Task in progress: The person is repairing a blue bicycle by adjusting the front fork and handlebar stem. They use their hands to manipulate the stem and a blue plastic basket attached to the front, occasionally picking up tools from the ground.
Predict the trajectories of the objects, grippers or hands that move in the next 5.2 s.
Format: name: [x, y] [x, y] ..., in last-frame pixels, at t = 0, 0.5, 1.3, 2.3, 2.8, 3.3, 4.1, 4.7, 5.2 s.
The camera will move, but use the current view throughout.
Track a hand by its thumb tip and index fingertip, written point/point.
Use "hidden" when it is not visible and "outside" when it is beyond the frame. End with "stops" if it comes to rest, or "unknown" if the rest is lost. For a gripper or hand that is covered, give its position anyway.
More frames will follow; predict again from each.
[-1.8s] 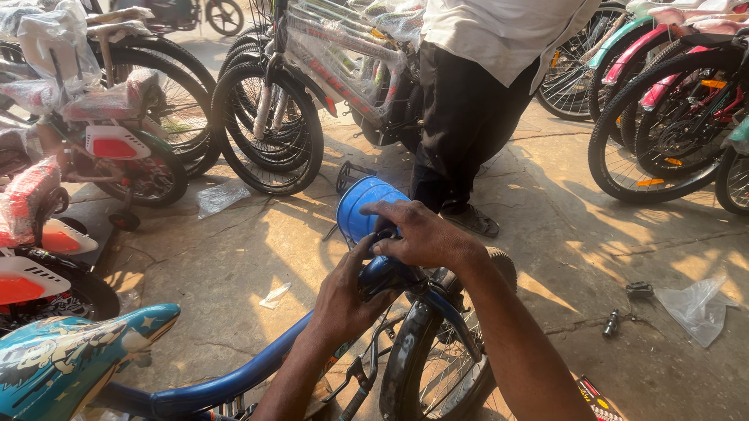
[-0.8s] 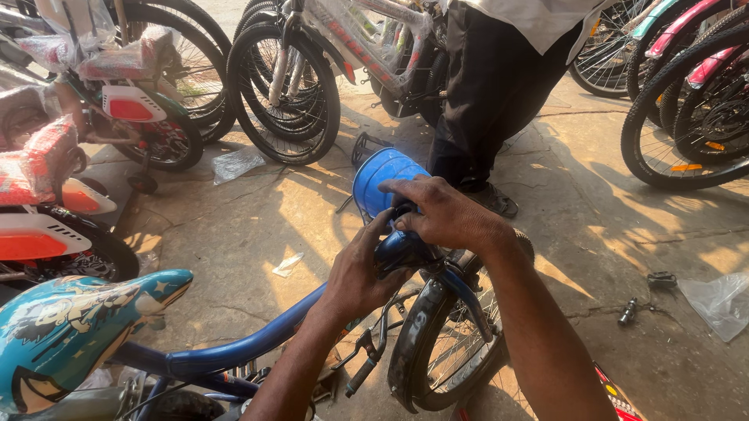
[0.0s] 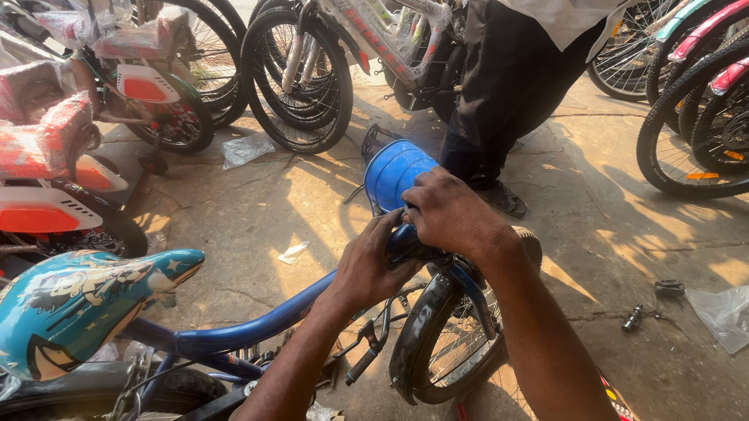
blue children's bicycle: [304, 302] [300, 303] [390, 268] [298, 304] [304, 302] stops
silver threaded headset ring: [410, 209] [410, 209] [393, 198] [405, 202] [412, 205] stops
left hand: [419, 266]/[398, 206] [419, 264]/[395, 207] [394, 219]/[393, 195] [397, 239]/[388, 198] [422, 245]/[398, 195] stops
right hand: [406, 217]/[406, 198] [411, 216]/[402, 195] [426, 197]/[414, 184] [388, 205]/[410, 192] [413, 216]/[413, 197] [422, 218]/[406, 189] [401, 221]/[413, 194] [418, 215]/[412, 199] [418, 218]/[414, 206]

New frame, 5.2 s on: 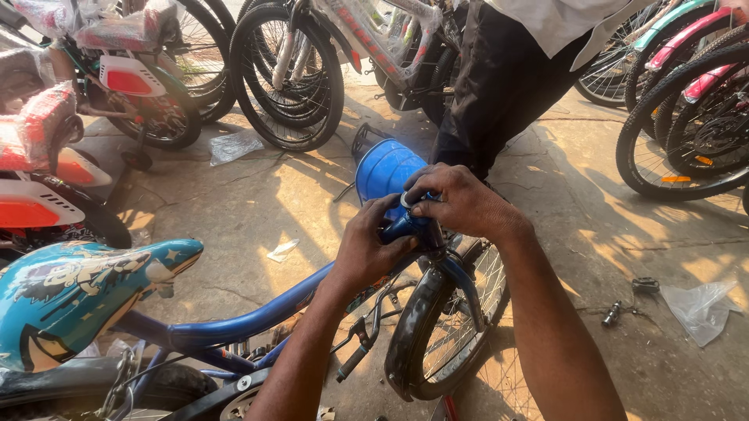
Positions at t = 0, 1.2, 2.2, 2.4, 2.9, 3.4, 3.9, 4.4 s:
right hand: [412, 213]/[408, 202] [423, 173]/[413, 157] stops

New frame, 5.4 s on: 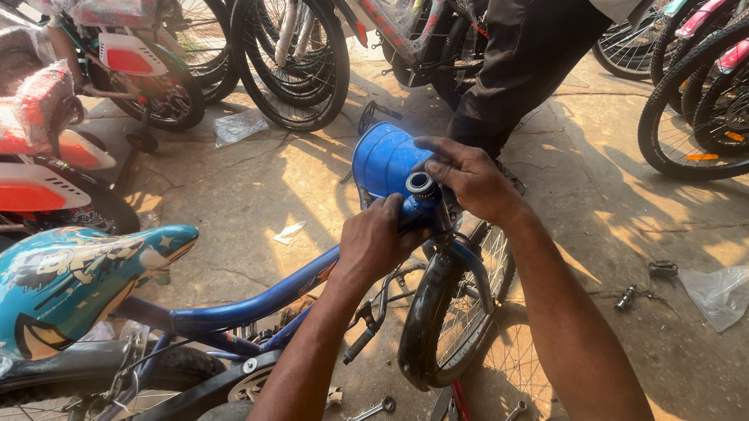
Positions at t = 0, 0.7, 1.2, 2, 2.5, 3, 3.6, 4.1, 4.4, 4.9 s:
right hand: [428, 160]/[419, 140] [433, 158]/[424, 135] [428, 160]/[421, 138] [429, 157]/[422, 135] [431, 153]/[424, 134] [433, 154]/[423, 137] [425, 203]/[409, 167] [419, 202]/[407, 174] [413, 210]/[406, 173] [421, 200]/[401, 177]

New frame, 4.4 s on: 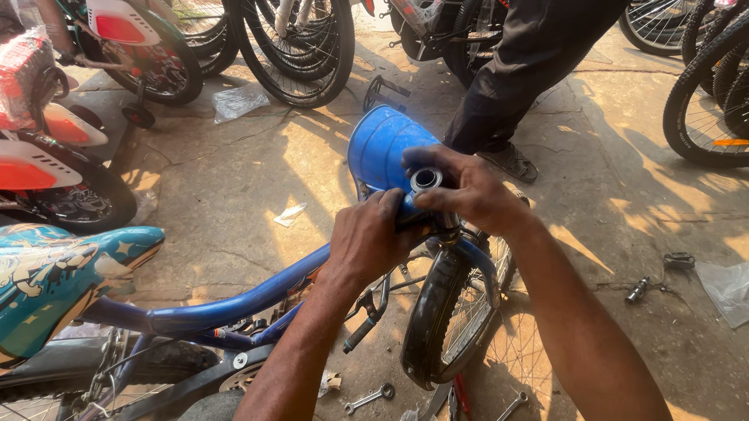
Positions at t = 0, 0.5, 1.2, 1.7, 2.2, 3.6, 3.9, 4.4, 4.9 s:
blue children's bicycle: [295, 274] [295, 274] [294, 274] [296, 274] [298, 273] [292, 278] [291, 279] [290, 281] [283, 287]
left hand: [429, 231]/[406, 203] [429, 231]/[405, 202] [428, 233]/[403, 207] [428, 232]/[401, 210] [428, 232]/[402, 210] [395, 213]/[378, 182] [383, 198]/[374, 185] [427, 238]/[390, 210] [425, 241]/[388, 218]
right hand: [418, 201]/[412, 159] [428, 192]/[406, 164] [424, 191]/[413, 157] [416, 203]/[415, 160] [413, 207]/[415, 157] [404, 200]/[394, 180] [410, 204]/[395, 186] [430, 211]/[400, 168] [402, 214]/[406, 173]

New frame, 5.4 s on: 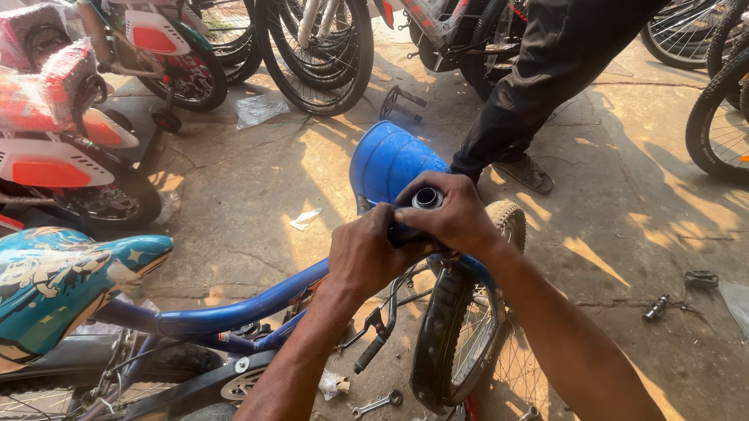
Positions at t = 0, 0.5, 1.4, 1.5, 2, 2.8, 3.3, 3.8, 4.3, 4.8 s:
left hand: [429, 248]/[396, 220] [429, 245]/[392, 207] [427, 246]/[397, 198] [427, 247]/[396, 198] [424, 249]/[389, 210] [427, 248]/[391, 221] [427, 250]/[391, 215] [428, 248]/[389, 220] [428, 247]/[393, 208] [427, 246]/[391, 214]
right hand: [399, 217]/[394, 195] [409, 221]/[390, 199] [418, 214]/[394, 198] [411, 214]/[390, 205] [417, 222]/[393, 207] [406, 223]/[402, 204] [411, 222]/[399, 204] [437, 208]/[409, 180] [419, 229]/[392, 199] [419, 223]/[399, 202]

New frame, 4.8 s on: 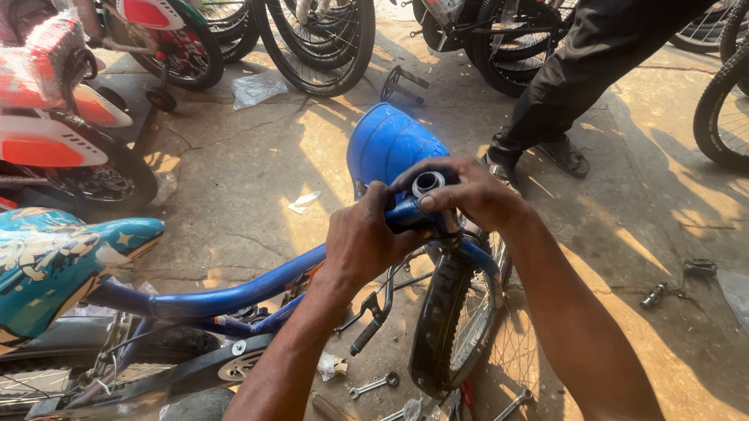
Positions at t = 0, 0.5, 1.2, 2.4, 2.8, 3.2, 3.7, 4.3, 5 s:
silver threaded headset ring: [428, 185] [427, 183] [421, 184] [419, 180] [419, 179] [430, 179] [431, 181] [459, 172] [446, 179]
left hand: [426, 232]/[390, 198] [425, 231]/[387, 200] [422, 229]/[391, 183] [433, 204]/[419, 141] [392, 248]/[366, 222] [401, 247]/[375, 226] [402, 250]/[377, 223] [422, 244]/[393, 218] [414, 248]/[388, 223]
right hand: [418, 208]/[399, 186] [410, 208]/[402, 184] [472, 152]/[451, 141] [459, 163]/[456, 149] [423, 206]/[387, 180] [402, 188]/[413, 168] [432, 206]/[401, 184] [459, 190]/[447, 153] [424, 204]/[432, 155]

